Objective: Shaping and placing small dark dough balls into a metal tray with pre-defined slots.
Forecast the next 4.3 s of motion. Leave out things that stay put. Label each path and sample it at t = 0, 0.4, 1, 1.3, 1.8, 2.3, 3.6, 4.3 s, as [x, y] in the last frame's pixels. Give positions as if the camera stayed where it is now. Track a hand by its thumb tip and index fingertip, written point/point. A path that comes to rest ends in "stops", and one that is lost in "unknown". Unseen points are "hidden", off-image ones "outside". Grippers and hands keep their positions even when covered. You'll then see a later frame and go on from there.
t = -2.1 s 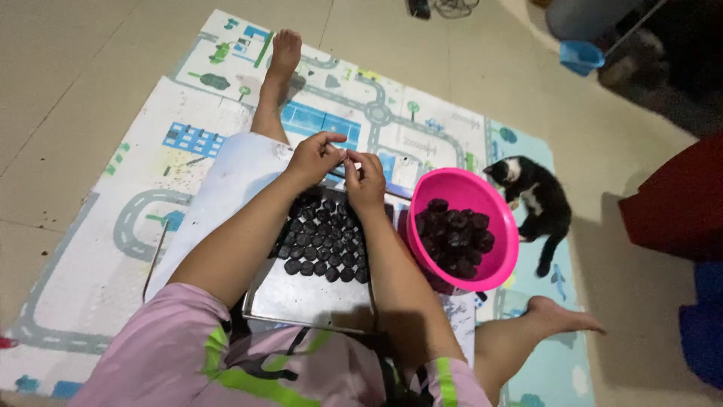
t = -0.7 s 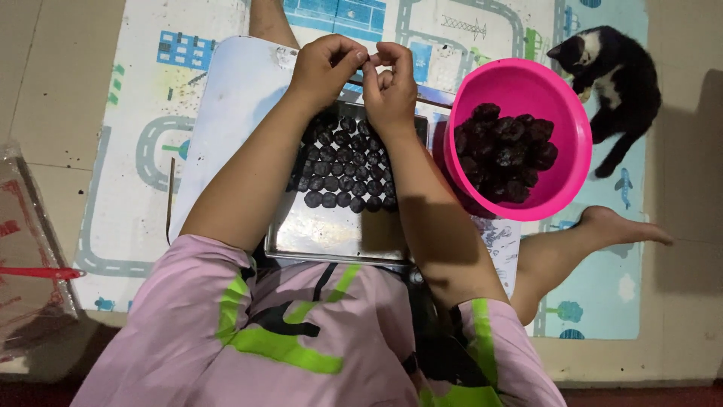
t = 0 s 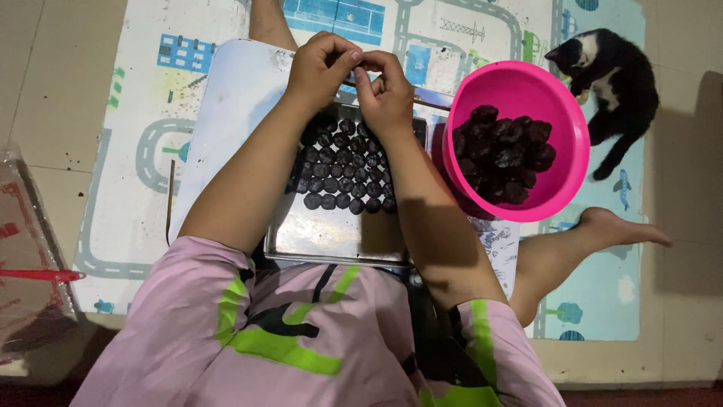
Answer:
small dark dough ball: [359, 61] [362, 57] [363, 58] [363, 60] [365, 55] [365, 59] [304, 203] [295, 200]
left hand: [358, 56]/[356, 58] [354, 54]/[362, 42] [355, 60]/[363, 46] [355, 60]/[361, 50] [357, 69]/[363, 47] [357, 68]/[365, 46] [337, 50]/[353, 65] [335, 47]/[347, 66]
right hand: [359, 74]/[364, 58] [371, 68]/[377, 55] [370, 67]/[374, 52] [371, 69]/[371, 56] [373, 68]/[377, 41] [373, 67]/[371, 50] [313, 215]/[303, 199] [318, 208]/[316, 192]

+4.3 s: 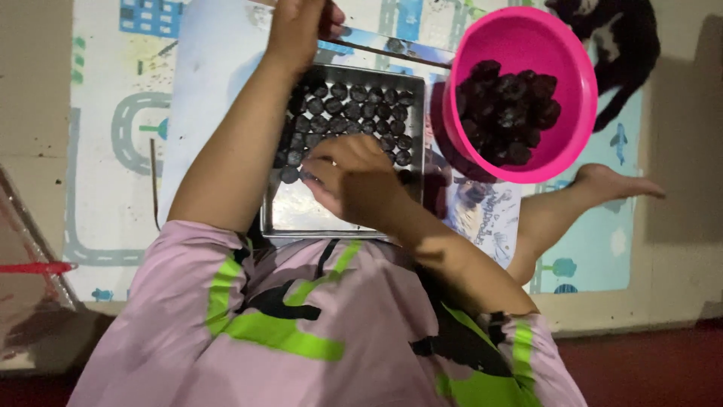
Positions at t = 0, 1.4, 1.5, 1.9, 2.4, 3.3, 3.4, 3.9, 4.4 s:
left hand: outside/[335, 13] outside/[343, 0] outside outside outside outside outside outside outside
right hand: [312, 180]/[308, 163] [467, 139]/[471, 131] [469, 136]/[473, 130] [470, 146]/[477, 128] [476, 135]/[477, 119] [463, 71]/[489, 55] [466, 68]/[488, 53] [472, 74]/[486, 57] [474, 80]/[480, 68]

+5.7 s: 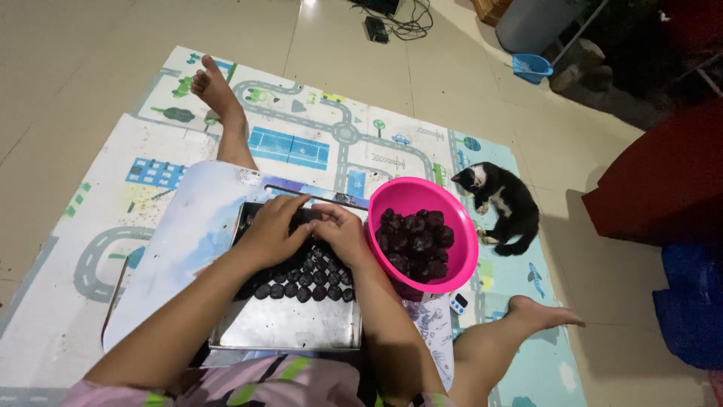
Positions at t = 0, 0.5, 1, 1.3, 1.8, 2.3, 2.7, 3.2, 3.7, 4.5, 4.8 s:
left hand: [308, 227]/[309, 195] [307, 235]/[317, 213] [308, 223]/[302, 216] [307, 228]/[308, 225] [304, 227]/[289, 239] [304, 229]/[300, 241] [305, 225]/[304, 226] [307, 228]/[304, 232] [303, 217]/[305, 234] [304, 221]/[299, 229] [305, 222]/[297, 237]
right hand: [310, 226]/[314, 208] [313, 223]/[313, 222] [312, 231]/[308, 210] [307, 227]/[306, 208] [301, 243]/[298, 214] [300, 241]/[300, 218] [300, 238]/[300, 208] [296, 243]/[294, 207] [301, 233]/[305, 214] [303, 232]/[301, 211] [300, 234]/[304, 218]

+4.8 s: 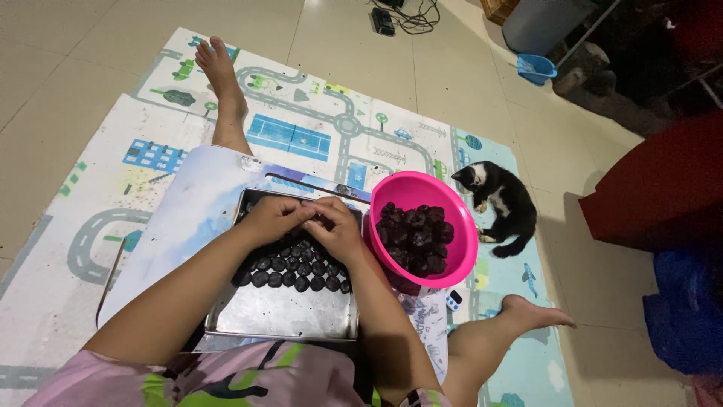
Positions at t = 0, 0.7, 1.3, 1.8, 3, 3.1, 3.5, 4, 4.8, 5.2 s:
left hand: [308, 212]/[300, 227] [307, 213]/[301, 231] [310, 217]/[311, 216] [309, 208]/[312, 214] [312, 211]/[300, 230] [315, 214]/[309, 228] [309, 214]/[309, 232] [308, 208]/[306, 224] [310, 209]/[313, 223] [308, 215]/[311, 230]

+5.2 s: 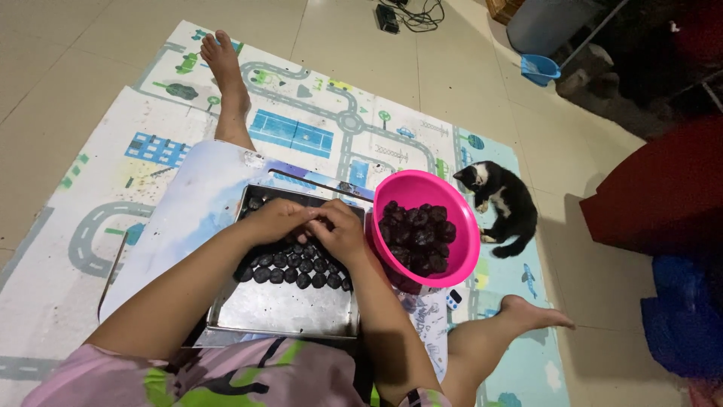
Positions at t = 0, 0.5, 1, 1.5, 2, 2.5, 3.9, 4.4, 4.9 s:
left hand: [310, 213]/[314, 229] [314, 218]/[319, 222] [312, 217]/[311, 224] [322, 216]/[313, 231] [323, 230]/[321, 240] [328, 234]/[321, 244] [321, 224]/[322, 233] [322, 225]/[325, 215] [322, 226]/[322, 219]
right hand: [311, 222]/[312, 212] [310, 220]/[314, 208] [306, 225]/[311, 203] [321, 227]/[324, 216] [312, 237]/[328, 221] [321, 232]/[322, 225] [317, 233]/[326, 213] [331, 224]/[332, 212] [333, 222]/[333, 213]

